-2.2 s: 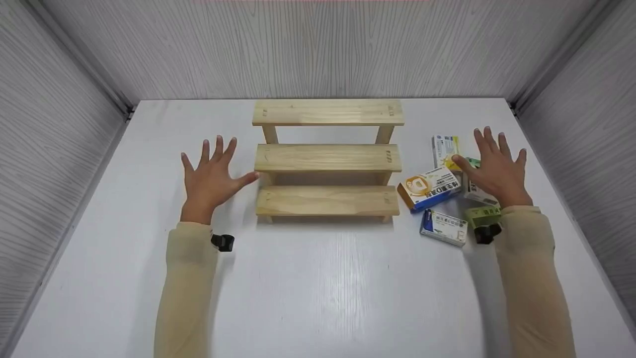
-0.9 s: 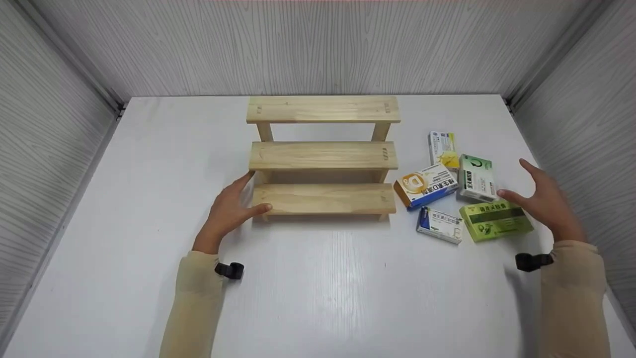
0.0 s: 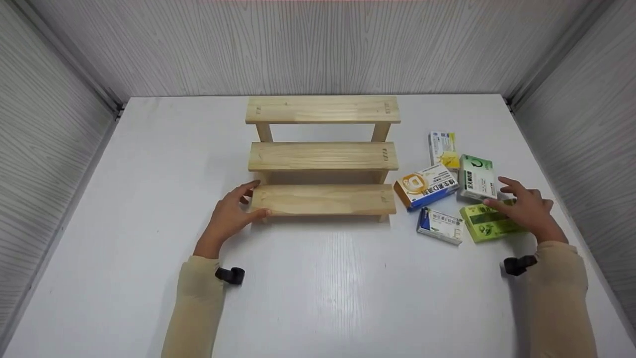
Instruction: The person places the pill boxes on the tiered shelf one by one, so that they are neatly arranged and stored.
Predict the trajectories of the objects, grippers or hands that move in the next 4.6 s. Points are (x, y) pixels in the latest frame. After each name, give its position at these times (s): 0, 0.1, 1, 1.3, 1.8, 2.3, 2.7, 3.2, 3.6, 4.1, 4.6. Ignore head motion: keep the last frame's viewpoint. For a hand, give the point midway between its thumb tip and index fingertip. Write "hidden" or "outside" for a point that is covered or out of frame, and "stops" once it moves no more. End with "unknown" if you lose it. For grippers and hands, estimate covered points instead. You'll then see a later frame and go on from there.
green and white pill box: (478, 177) (478, 177) (477, 177) (479, 172) (479, 153) (463, 134) (444, 122) (419, 113) (391, 117) (366, 117) (330, 122)
right hand: (487, 183) (485, 183) (479, 177) (484, 170) (487, 156) (472, 138) (455, 127) (431, 116) (404, 116) (378, 116) (341, 120)

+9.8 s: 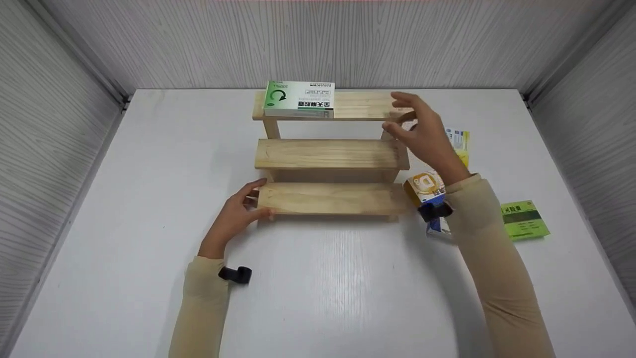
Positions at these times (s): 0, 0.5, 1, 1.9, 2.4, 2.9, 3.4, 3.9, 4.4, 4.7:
lime green pill box: (520, 221) (520, 221) (520, 221) (511, 223) (505, 220) (524, 207) (513, 170) (484, 125) (443, 98) (413, 95)
right hand: (383, 105) (465, 151) (511, 200) (517, 216) (515, 219) (533, 206) (526, 168) (493, 127) (453, 103) (422, 97)

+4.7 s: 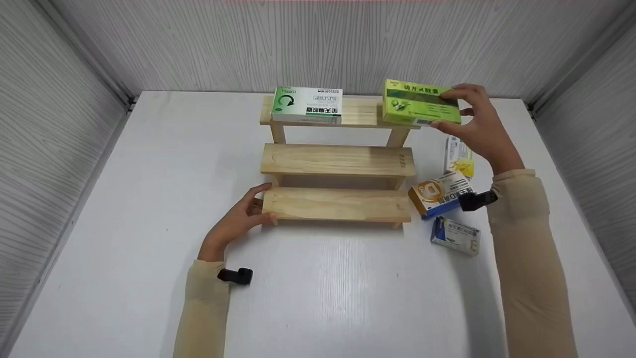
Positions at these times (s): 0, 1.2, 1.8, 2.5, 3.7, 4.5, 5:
lime green pill box: (421, 103) (382, 106) stops
right hand: (430, 106) (390, 105) (413, 98) (469, 129) (450, 192) (455, 194) (461, 186)

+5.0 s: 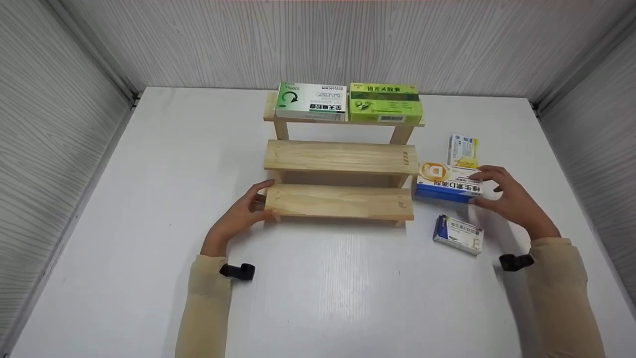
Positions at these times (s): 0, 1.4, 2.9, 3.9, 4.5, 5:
orange, white and blue vitamin D box: (449, 183) (434, 160) (308, 147) stops
right hand: (465, 184) (454, 163) (327, 149) (323, 150) (363, 156) (424, 147)

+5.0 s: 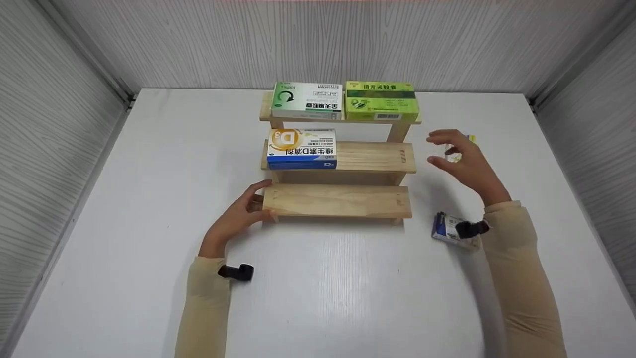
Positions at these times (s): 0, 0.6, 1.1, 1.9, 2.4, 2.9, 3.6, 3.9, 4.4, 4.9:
yellow and white pill box: (460, 152) (460, 152) (458, 152) (452, 165) (452, 175) (451, 174) (452, 185) (456, 186) (471, 168) (459, 160)
right hand: (421, 144) (456, 155) (459, 165) (453, 180) (450, 184) (454, 170) (457, 183) (460, 185) (473, 173) (462, 166)

